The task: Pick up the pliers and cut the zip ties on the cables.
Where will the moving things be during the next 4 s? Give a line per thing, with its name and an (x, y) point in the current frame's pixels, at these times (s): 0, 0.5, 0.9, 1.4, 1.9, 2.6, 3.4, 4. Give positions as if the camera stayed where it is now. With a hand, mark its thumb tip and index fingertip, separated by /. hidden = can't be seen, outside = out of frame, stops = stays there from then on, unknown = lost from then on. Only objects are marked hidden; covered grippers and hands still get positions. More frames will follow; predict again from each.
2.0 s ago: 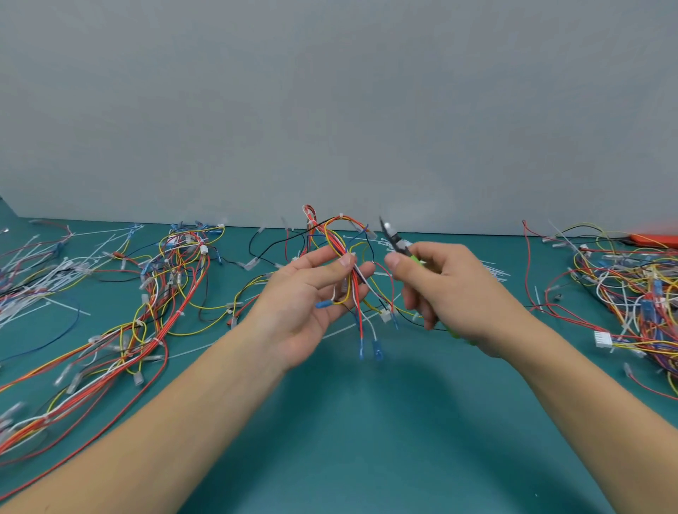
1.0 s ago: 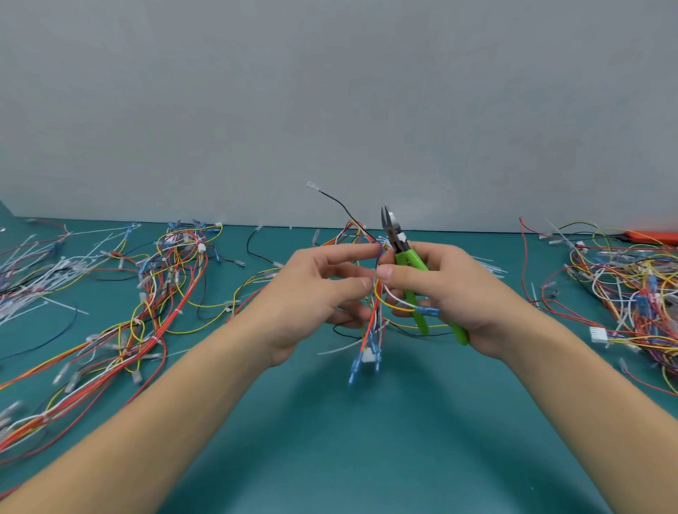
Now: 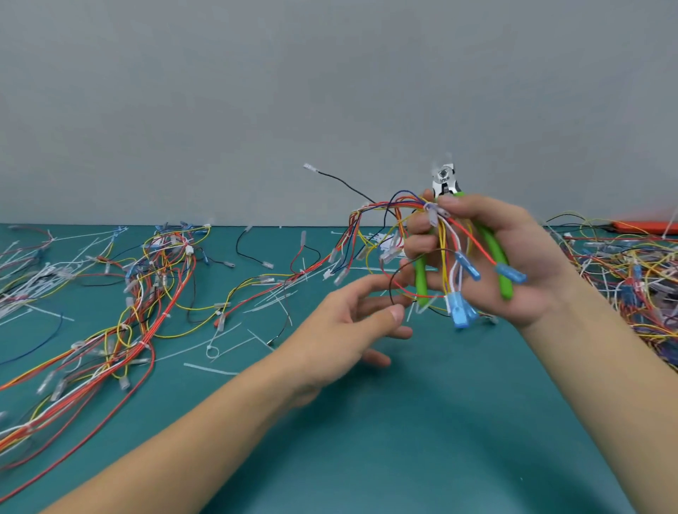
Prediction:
green-handled cutting pliers: (453, 217) (478, 217) (482, 238) (459, 203) (438, 229) (429, 227) (410, 291) (404, 283)
multicolored cable bundle: (366, 217) (376, 213) (369, 245) (370, 243) (377, 249) (356, 247) (351, 268) (354, 269)
left hand: (397, 309)/(405, 284) (399, 305)/(399, 286) (358, 260)/(374, 252) (363, 252)/(377, 226) (358, 257)/(379, 249) (373, 304)/(383, 288) (334, 246)/(336, 227) (343, 256)/(343, 235)
right hand: (432, 204)/(434, 206) (462, 195)/(461, 200) (454, 238)/(454, 250) (435, 221)/(423, 206) (406, 250)/(406, 245) (399, 239)/(396, 235) (376, 274)/(377, 296) (370, 272)/(373, 289)

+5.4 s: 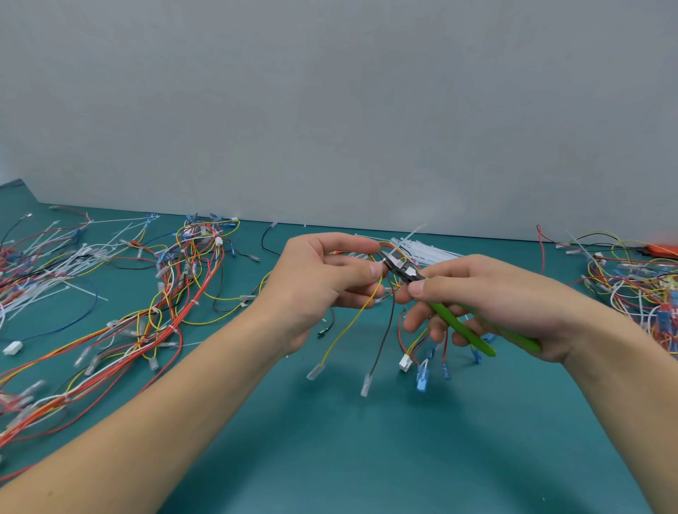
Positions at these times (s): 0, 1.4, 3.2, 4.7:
right hand: (403, 289)/(399, 303) (403, 290)/(407, 319) unknown

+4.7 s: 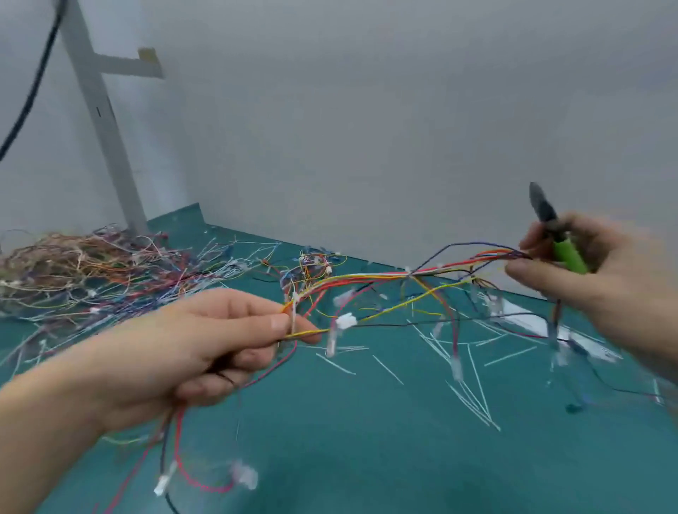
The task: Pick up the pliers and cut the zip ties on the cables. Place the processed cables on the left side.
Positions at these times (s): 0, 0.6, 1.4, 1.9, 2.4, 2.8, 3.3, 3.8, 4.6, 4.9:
green-handled cutting pliers: hidden (370, 185) outside outside outside outside outside outside stops
multicolored cable bundle: hidden (279, 300) (317, 279) (320, 270) (320, 270) hidden hidden hidden hidden hidden
white zip tie offcuts: (450, 366) (450, 366) (450, 366) (442, 354) (465, 344) (493, 328) (470, 327) stops

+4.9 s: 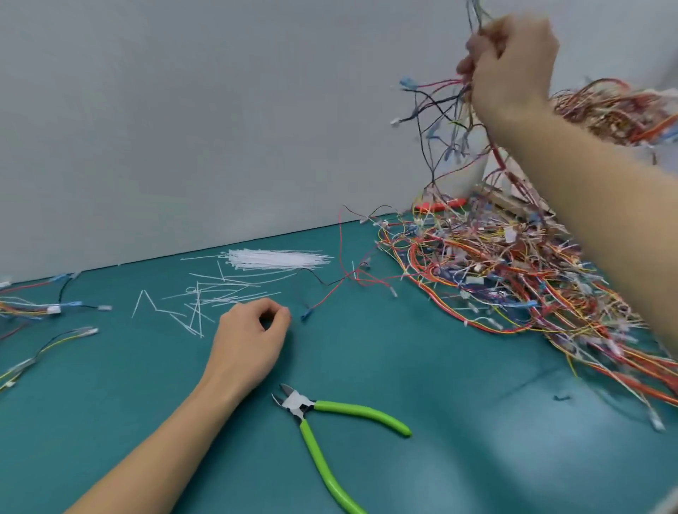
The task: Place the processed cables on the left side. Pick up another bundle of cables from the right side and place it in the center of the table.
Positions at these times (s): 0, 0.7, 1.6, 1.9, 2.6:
multicolored cable bundle: (493, 159) (452, 265) (438, 261) (427, 257) (515, 71)
right hand: (488, 33)/(472, 45) (401, 200)/(394, 194) (387, 267)/(399, 273) (382, 266)/(392, 267) outside

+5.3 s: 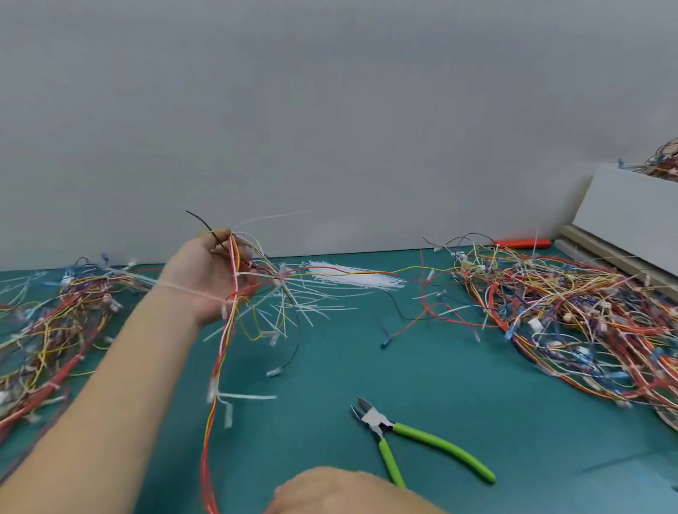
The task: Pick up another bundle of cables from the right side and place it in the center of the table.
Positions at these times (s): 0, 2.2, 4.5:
multicolored cable bundle: (231, 307) (183, 324) (150, 220)
left hand: (237, 232)/(237, 245) (153, 194)/(139, 219) outside/(31, 148)
right hand: outside (415, 288)/(410, 268) (338, 285)/(329, 285)

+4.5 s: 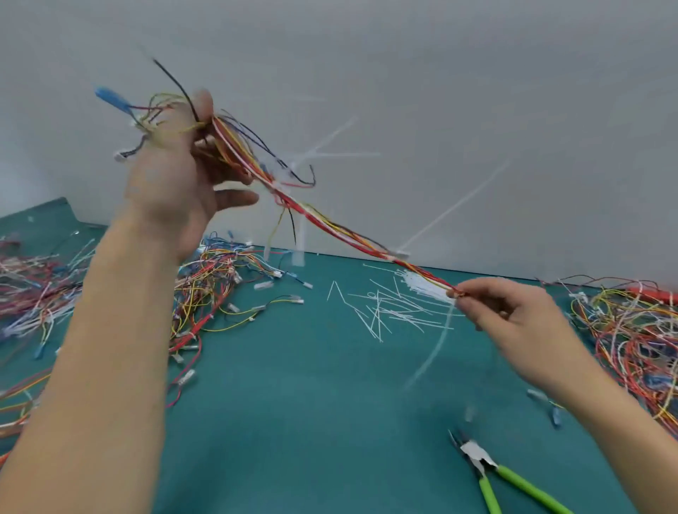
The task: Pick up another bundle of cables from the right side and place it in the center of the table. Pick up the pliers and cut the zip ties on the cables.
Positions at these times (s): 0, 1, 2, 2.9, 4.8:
green-handled cutting pliers: (498, 477) (498, 477) (498, 477) (498, 477) (453, 419)
multicolored cable bundle: (307, 212) hidden hidden (387, 301) (387, 289)

